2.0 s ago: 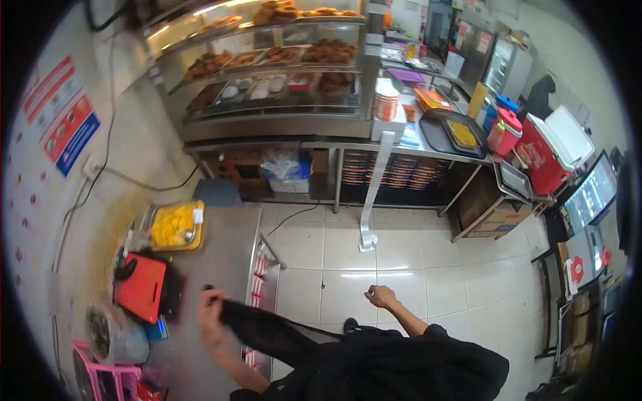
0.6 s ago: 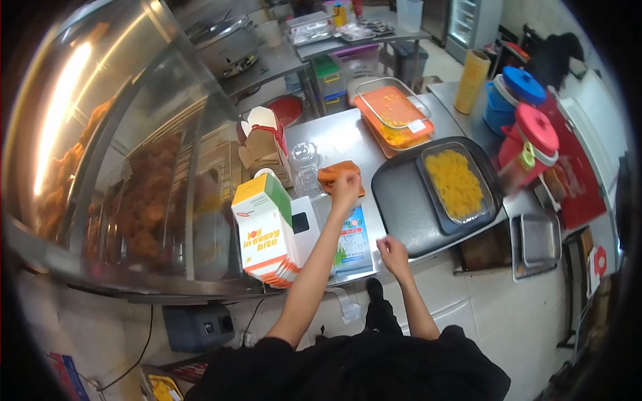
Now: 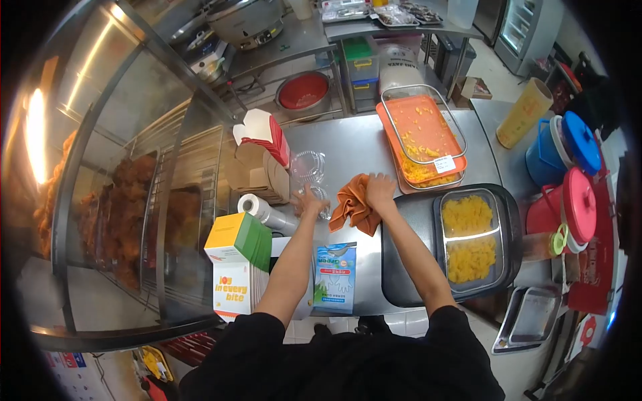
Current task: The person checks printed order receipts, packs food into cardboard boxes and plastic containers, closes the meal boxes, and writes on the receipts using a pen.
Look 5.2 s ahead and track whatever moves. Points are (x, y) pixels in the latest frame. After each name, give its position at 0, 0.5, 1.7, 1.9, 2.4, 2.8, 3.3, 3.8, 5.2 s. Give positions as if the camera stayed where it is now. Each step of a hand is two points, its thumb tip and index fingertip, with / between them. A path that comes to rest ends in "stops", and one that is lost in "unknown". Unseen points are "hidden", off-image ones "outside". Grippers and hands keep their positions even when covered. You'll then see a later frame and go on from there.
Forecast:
orange cloth: (354, 205) (359, 220) stops
clear plastic clamshell container: (309, 178) (315, 139) (323, 167) (356, 189) (446, 192) (203, 399) (157, 381) (132, 358) (185, 394)
stack of clear plastic containers: (309, 180) (315, 141) (323, 169) (316, 189) (322, 198) (188, 336) hidden hidden hidden
white wrapped rice portion: hidden hidden hidden hidden hidden hidden (102, 346) (129, 253) outside
left hand: (328, 204)/(308, 183) (324, 161)/(304, 144) (337, 201)/(334, 200) (296, 198)/(296, 198) (306, 210)/(301, 204) (205, 382)/(234, 365) (171, 388)/(170, 378) (136, 367)/(131, 362) outside
right hand: (367, 183)/(372, 179) (341, 178)/(335, 172) (344, 188)/(347, 193) (381, 169)/(383, 175) (471, 157)/(471, 153) outside outside (137, 254)/(134, 239) (194, 398)/(186, 396)

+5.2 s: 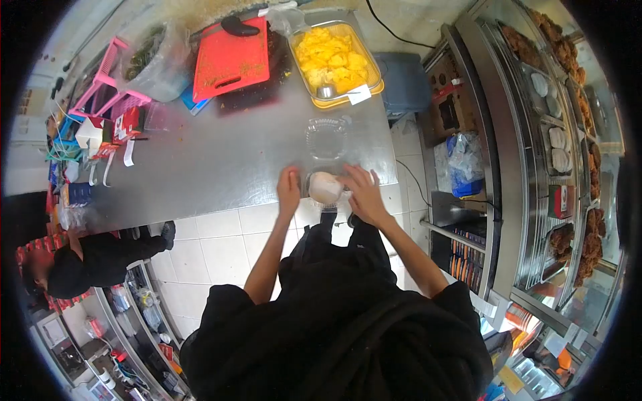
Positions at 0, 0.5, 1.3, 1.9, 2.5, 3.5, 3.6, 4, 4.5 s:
clear plastic clamshell container: (326, 162) (328, 160) (328, 178) (345, 148) (357, 158) stops
white wrapped rice portion: (325, 186) (326, 184) (328, 178) (344, 149) (356, 158) stops
long printed receipt strip: (472, 312) (472, 312) (472, 312) (468, 293) (468, 309) (467, 315) (468, 315) (468, 319) (468, 310)
left hand: (297, 175)/(297, 170) (297, 167)/(291, 155) (310, 203)/(308, 195) (322, 159)/(325, 161) (476, 325)/(479, 319) (471, 333)/(471, 332) (470, 333)/(470, 332) (471, 336)/(473, 334) (474, 323)/(474, 321)
right hand: (346, 198)/(340, 179) (348, 140)/(355, 131) (339, 193)/(343, 188) (466, 277)/(470, 281) (469, 331)/(469, 329) (468, 338)/(471, 338) (472, 340)/(475, 340) (477, 342)/(479, 342) (471, 333)/(475, 333)

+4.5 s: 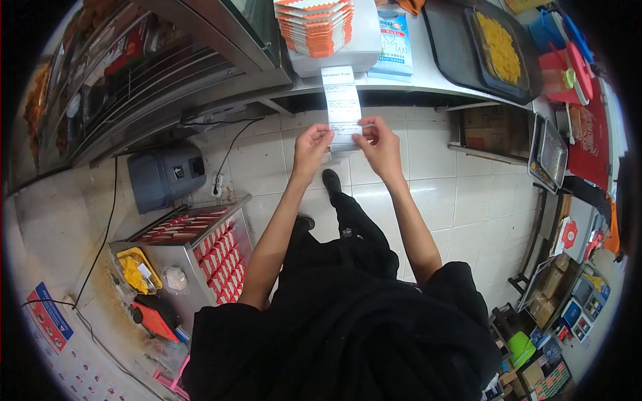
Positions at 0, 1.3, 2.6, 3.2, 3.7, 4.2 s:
clear plastic clamshell container: (175, 280) (175, 280) (175, 280) (175, 280) (177, 272) (166, 325)
white wrapped rice portion: (175, 280) (175, 280) (175, 280) (175, 280) (176, 271) (165, 325)
long printed receipt strip: (342, 112) (349, 95) (309, 147) (162, 323) hidden hidden
small torn receipt slip: hidden hidden hidden (215, 233) (151, 276) (138, 327)
left hand: (333, 134)/(334, 128) (336, 116)/(338, 113) (333, 127)/(334, 121) (229, 204)/(240, 194) (172, 281)/(175, 285) (167, 341)/(165, 327)
right hand: (356, 136)/(361, 124) (370, 116)/(372, 111) (342, 121)/(342, 115) (244, 209)/(244, 202) (161, 277)/(154, 264) (136, 332)/(136, 330)

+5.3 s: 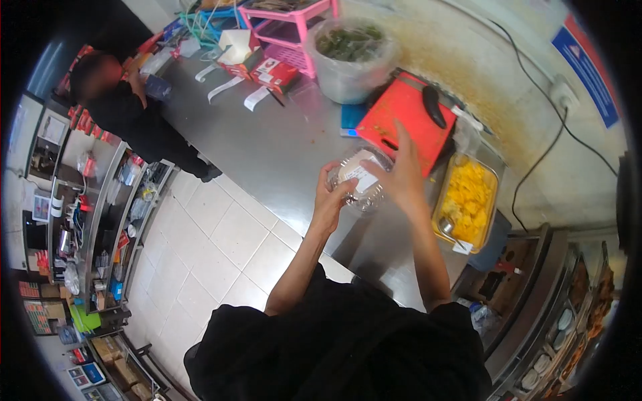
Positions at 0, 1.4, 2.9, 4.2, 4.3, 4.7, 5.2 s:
clear plastic clamshell container: (360, 178) (256, 62) hidden hidden hidden hidden hidden
white wrapped rice portion: (360, 176) (256, 63) hidden hidden hidden hidden hidden
small torn receipt slip: (361, 172) (259, 56) hidden hidden hidden hidden hidden
left hand: (354, 181)/(341, 162) (195, 171)/(197, 173) outside outside outside outside outside
right hand: (366, 162)/(384, 133) (263, 93)/(269, 95) (336, 393)/(334, 390) outside outside unknown

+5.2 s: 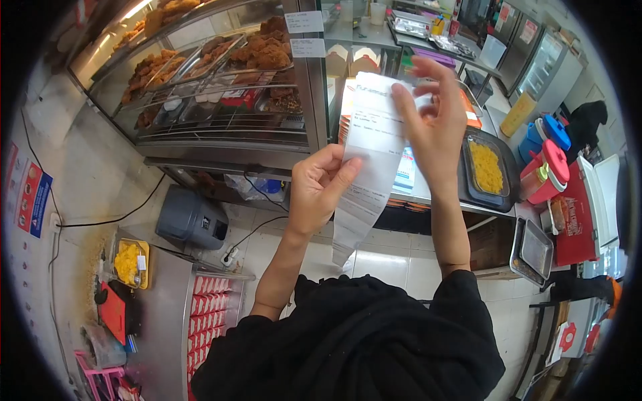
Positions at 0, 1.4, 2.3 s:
long printed receipt strip: (369, 165) (270, 167) (252, 202)
left hand: (357, 163)/(364, 157) (249, 139)/(254, 133) (233, 135)/(222, 123)
right hand: (398, 89)/(406, 79) (298, 10)/outside (273, 167)/(258, 152)

